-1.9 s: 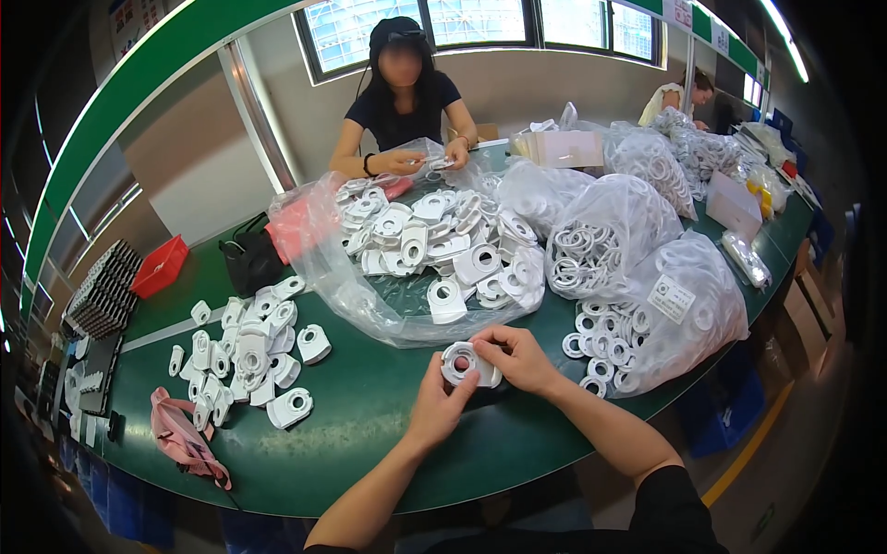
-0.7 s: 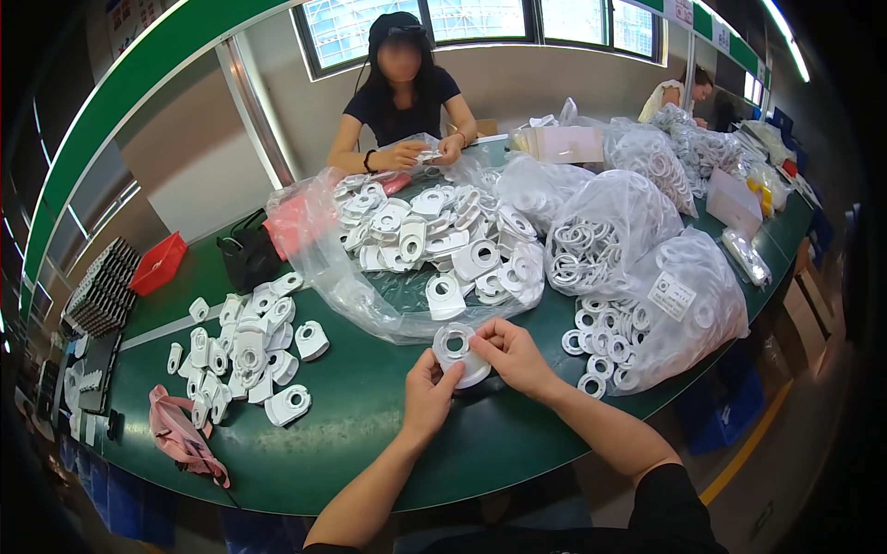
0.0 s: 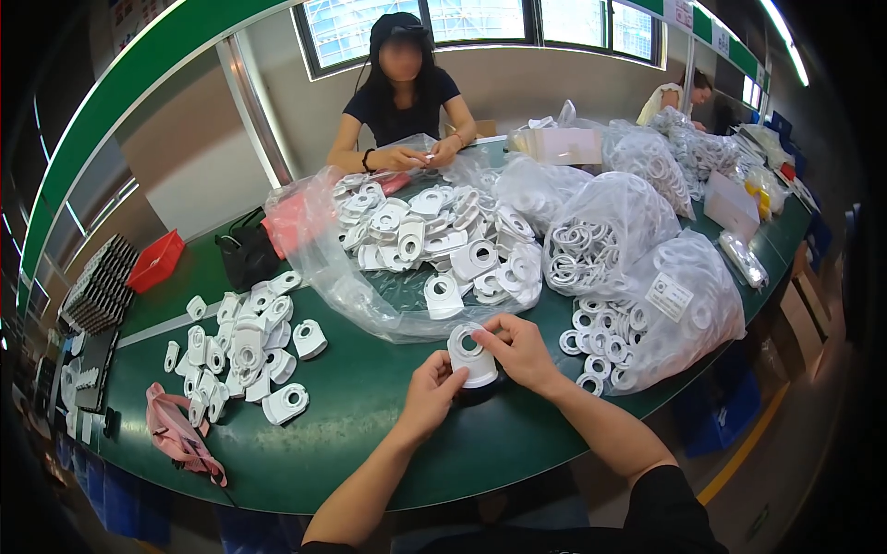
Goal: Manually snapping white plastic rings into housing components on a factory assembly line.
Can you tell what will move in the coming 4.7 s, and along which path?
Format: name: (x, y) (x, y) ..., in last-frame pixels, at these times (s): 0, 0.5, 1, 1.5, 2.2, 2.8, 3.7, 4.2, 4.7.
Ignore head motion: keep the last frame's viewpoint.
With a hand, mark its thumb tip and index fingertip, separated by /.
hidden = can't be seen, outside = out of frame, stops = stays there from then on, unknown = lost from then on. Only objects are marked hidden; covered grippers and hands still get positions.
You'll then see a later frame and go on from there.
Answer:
white plastic housing: (473, 356) (471, 361) (258, 299) hidden hidden hidden hidden hidden hidden
white plastic housing: (442, 296) (442, 296) (442, 296) (446, 290) (443, 365) (445, 371) (465, 377) (456, 366) (416, 355)
wide white plastic ring: hidden hidden (569, 342) (553, 342) (482, 355) (479, 346) (464, 363) (454, 355) (412, 346)
wide white plastic ring: hidden hidden hidden (570, 352) (492, 370) (494, 356) (498, 335) stops
thin white snap ring: hidden hidden hidden hidden hidden hidden hidden (545, 276) (453, 358)
left hand: (468, 369)/(465, 363) (466, 373)/(466, 367) (262, 316)/(265, 306) (458, 300)/(423, 267) (416, 347)/(438, 339) (424, 350)/(452, 350) (456, 366)/(470, 357) (459, 363)/(463, 352) (441, 359)/(420, 343)
right hand: (475, 339)/(483, 340) (476, 354)/(475, 339) (566, 339)/(556, 327) (559, 335)/(551, 327) (495, 352)/(492, 345) (494, 352)/(487, 342) (577, 270)/(573, 261) (551, 273)/(550, 267) (457, 368)/(452, 353)

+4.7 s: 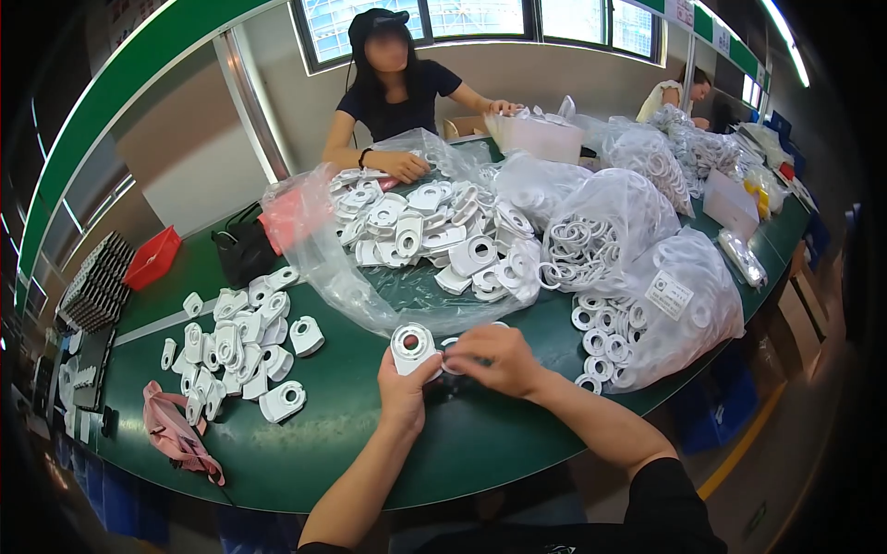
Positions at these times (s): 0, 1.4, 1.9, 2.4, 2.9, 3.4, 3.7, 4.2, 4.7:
white plastic housing: (414, 352) (454, 366) (469, 387) (467, 355) (481, 375) (478, 381) (464, 367) (463, 363) (255, 289)
wide white plastic ring: (410, 342) (454, 352) (472, 374) (460, 343) (476, 374) (469, 379) (452, 355) (455, 352) hidden
thin white snap ring: (452, 355) (453, 348) (472, 371) (460, 341) (476, 372) (469, 378) (452, 354) (455, 350) hidden
left hand: (439, 356)/(418, 339) (460, 369)/(460, 346) (462, 368)/(462, 371) (453, 356)/(457, 348) (468, 363)/(471, 372) (456, 365)/(451, 374) (448, 353)/(446, 347) (465, 373)/(449, 336) (243, 298)/(248, 293)
right hand: (456, 364)/(451, 350) (465, 340)/(470, 339) (473, 360)/(472, 359) (474, 337)/(467, 335) (479, 358)/(470, 357) (470, 361)/(469, 361) (464, 347)/(462, 346) (469, 354)/(475, 341) (547, 274)/(549, 272)

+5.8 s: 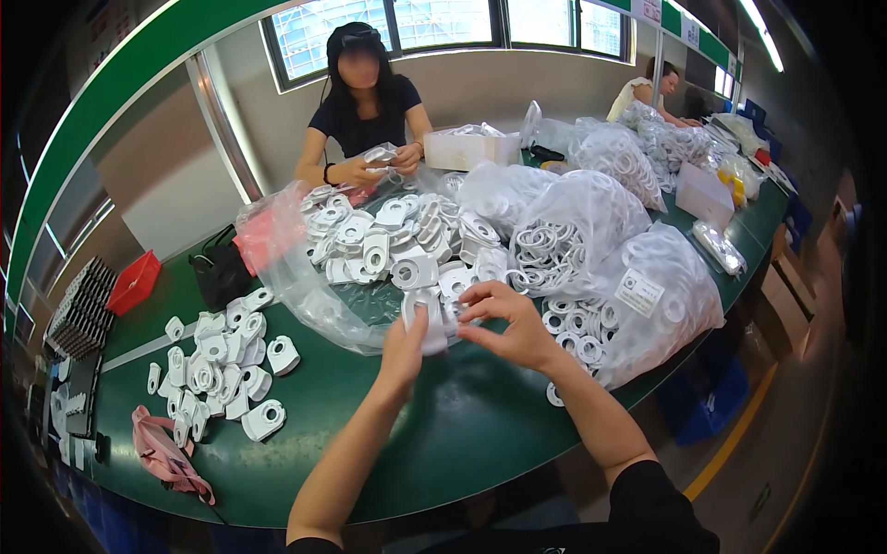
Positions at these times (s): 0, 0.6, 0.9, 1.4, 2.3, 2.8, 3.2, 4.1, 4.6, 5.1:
white plastic housing: (424, 319) (434, 379) (441, 381) (435, 376) (437, 376) (434, 367) (430, 371) (444, 384) (450, 374) (464, 365)
wide white plastic ring: (455, 312) (429, 367) (438, 367) (432, 364) (434, 361) (433, 356) (430, 357) (445, 373) (443, 374) hidden
thin white snap ring: hidden (517, 285) (512, 262) (434, 343) (429, 350) (432, 354) (429, 356) (446, 371) (444, 372) hidden
left hand: (424, 307)/(437, 310) (430, 366)/(442, 360) (448, 389)/(449, 362) (439, 391)/(443, 358) (433, 389)/(441, 354) (429, 377)/(440, 351) (435, 373)/(439, 354) (428, 365)/(434, 374) (429, 359)/(445, 372) (443, 349)/(446, 352)
right hand: (466, 339)/(466, 323) (516, 292)/(516, 278) (509, 281)/(507, 273) (461, 363)/(451, 354) (458, 366)/(451, 360) (464, 370)/(449, 367) (456, 373)/(445, 366) (445, 356)/(442, 354) (453, 356)/(448, 353) (464, 343)/(463, 346)

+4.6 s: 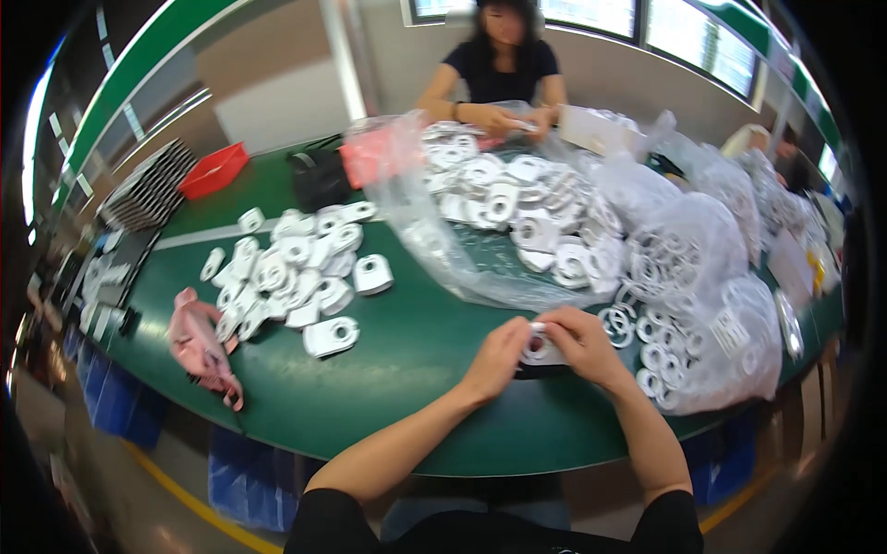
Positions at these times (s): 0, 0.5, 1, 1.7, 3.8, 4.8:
white plastic housing: (542, 346) (554, 340) (563, 317) (459, 326) hidden hidden
left hand: (526, 325)/(534, 342) (539, 319)/(539, 323) (552, 328)/(540, 316) (277, 322)/(253, 297) (482, 529)/(483, 531) (492, 545)/(494, 550)
right hand: (550, 329)/(544, 324) (559, 320)/(556, 322) (549, 314)/(557, 304) (459, 309)/(448, 296) (261, 391)/(256, 364) (262, 418)/(264, 395)

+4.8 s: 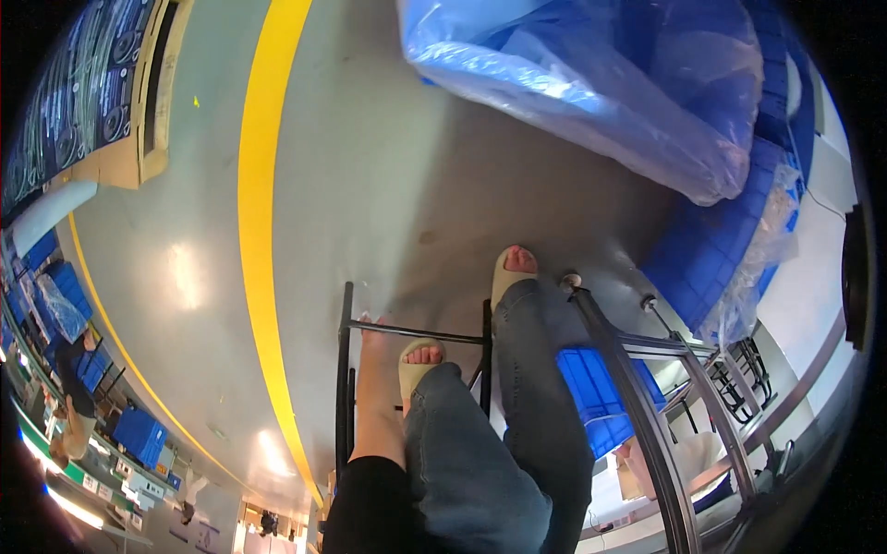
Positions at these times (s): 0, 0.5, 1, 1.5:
thin white snap ring: (401, 347) (407, 362) (499, 336) hidden
left hand: (377, 320)/(369, 314) (422, 361)/(423, 359) (512, 335)/(513, 329) unknown

